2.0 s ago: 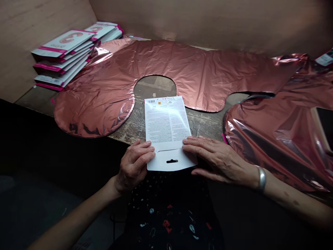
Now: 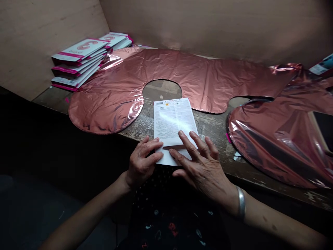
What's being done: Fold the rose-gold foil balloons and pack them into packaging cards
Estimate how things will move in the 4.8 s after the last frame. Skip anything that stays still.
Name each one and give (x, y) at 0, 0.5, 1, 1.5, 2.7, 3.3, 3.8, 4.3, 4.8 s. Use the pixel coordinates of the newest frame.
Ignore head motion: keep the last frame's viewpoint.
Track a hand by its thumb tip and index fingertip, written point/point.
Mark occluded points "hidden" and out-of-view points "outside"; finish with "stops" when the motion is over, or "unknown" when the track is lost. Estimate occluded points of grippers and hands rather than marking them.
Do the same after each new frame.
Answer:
left hand: (157, 155)/(162, 158) (157, 155)/(162, 157) (154, 154)/(162, 156) (154, 154)/(165, 151) (156, 157)/(160, 155) (155, 151)/(157, 154) (155, 155)/(162, 153) (158, 151)/(161, 153) (159, 148)/(159, 153)
right hand: (172, 171)/(171, 151) (167, 165)/(167, 146) (202, 174)/(199, 142) (198, 166)/(193, 149) (202, 153)/(197, 152) (200, 151)/(198, 151) (198, 150)/(195, 151) (195, 149)/(194, 151) (195, 145)/(197, 150)

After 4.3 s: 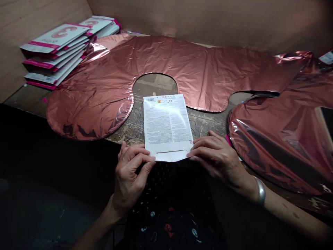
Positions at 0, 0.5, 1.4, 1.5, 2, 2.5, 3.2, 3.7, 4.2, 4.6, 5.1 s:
white and pink packaging card: (166, 127) (167, 126) (166, 127) (166, 126) (166, 126) (166, 127) (166, 127) (174, 121) stops
left hand: (150, 159)/(153, 162) (150, 155)/(151, 161) (151, 152)/(146, 161) (151, 152)/(146, 161) (151, 151)/(145, 160) (149, 152)/(143, 158) (148, 163)/(162, 158) (161, 164)/(165, 145) (181, 182)/(174, 144) (180, 179)/(173, 139) (180, 174)/(169, 132)
right hand: (192, 156)/(190, 158) (191, 151)/(193, 157) (189, 148)/(196, 154) (189, 148)/(197, 154) (188, 147)/(199, 153) (188, 148)/(198, 148) (194, 159)/(178, 149) (185, 168)/(183, 146) (175, 170)/(176, 145) (172, 166)/(176, 139) (186, 168)/(192, 142)

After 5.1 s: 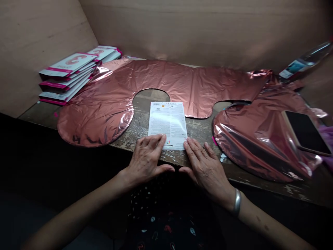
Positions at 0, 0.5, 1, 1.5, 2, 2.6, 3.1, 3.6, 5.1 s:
white and pink packaging card: (168, 125) (167, 126) (169, 140) (189, 145) (180, 210) (170, 213) (168, 211) (167, 210) (176, 217)
left hand: (175, 171)/(165, 136) (172, 174)/(163, 137) (155, 164)/(166, 158) (181, 100)/(173, 106) (184, 147)/(176, 152) (176, 161)/(176, 163) (172, 153)/(180, 160) (171, 152)/(181, 162) (168, 150)/(185, 165)
right hand: (180, 166)/(184, 144) (181, 158)/(183, 136) (182, 171)/(175, 160) (214, 103)/(209, 110) unknown

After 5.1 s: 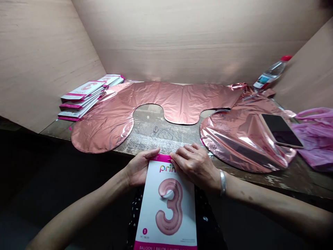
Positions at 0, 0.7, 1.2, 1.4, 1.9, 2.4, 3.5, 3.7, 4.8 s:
white and pink packaging card: (168, 203) (178, 196) (178, 187) (184, 189) (200, 212) (195, 207) (178, 168) (178, 158) (170, 145)
left hand: (161, 149)/(175, 160) (166, 154)/(171, 155) (167, 154)/(165, 154) (182, 159)/(178, 157) (197, 164)/(187, 165) (188, 160)/(181, 163) (155, 125)/(154, 127) (149, 110)/(159, 116) (160, 117)/(163, 119)
right hand: (173, 157)/(175, 160) (174, 151)/(175, 152) (169, 148)/(169, 148) (178, 153)/(178, 150) (214, 169)/(212, 172) (211, 158)/(208, 168) (196, 131)/(197, 140) (195, 123)/(195, 132) (184, 146)/(186, 151)

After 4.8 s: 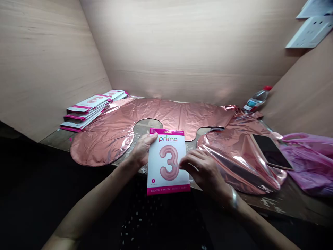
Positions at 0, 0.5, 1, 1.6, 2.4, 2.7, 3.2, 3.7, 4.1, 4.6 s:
white and pink packaging card: (168, 162) (152, 162) (162, 174) (159, 134) (156, 112) (158, 114) (156, 117) hidden (159, 104) (160, 130)
left hand: (160, 134)/(162, 136) (158, 139)/(162, 140) (166, 146)/(166, 152) (154, 117)/(155, 120) (151, 101)/(152, 107) stops
right hand: (181, 164)/(182, 169) (216, 180)/(211, 168) (170, 146)/(174, 152) (173, 124)/(169, 125) (175, 102)/(175, 106) (177, 100)/(177, 106) (176, 101)/(174, 107) (175, 105)/(170, 106) (157, 146)/(152, 140) (158, 118)/(160, 123)

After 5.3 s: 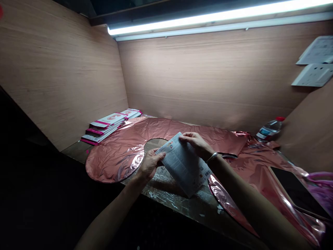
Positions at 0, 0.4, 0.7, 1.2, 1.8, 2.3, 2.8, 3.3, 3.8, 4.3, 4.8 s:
white and pink packaging card: (183, 163) (173, 156) (162, 155) (107, 107) (114, 116) (163, 112) hidden hidden hidden hidden hidden
rose-gold foil balloon: (258, 186) (258, 186) (258, 186) (258, 186) (258, 186) (258, 186) (270, 188) (265, 187) (270, 190) (265, 189) (269, 187)
left hand: (169, 153)/(169, 151) (174, 164)/(176, 157) (173, 167)/(175, 163) (110, 118)/(110, 116) (123, 120)/(107, 114) (218, 171)/(221, 167) (257, 218)/(258, 201) (250, 197)/(248, 198) (251, 189)/(246, 190) (261, 201)/(257, 202) outside/(290, 209)
right hand: (179, 138)/(181, 141) (180, 132)/(182, 134) (183, 132)/(181, 132) unknown

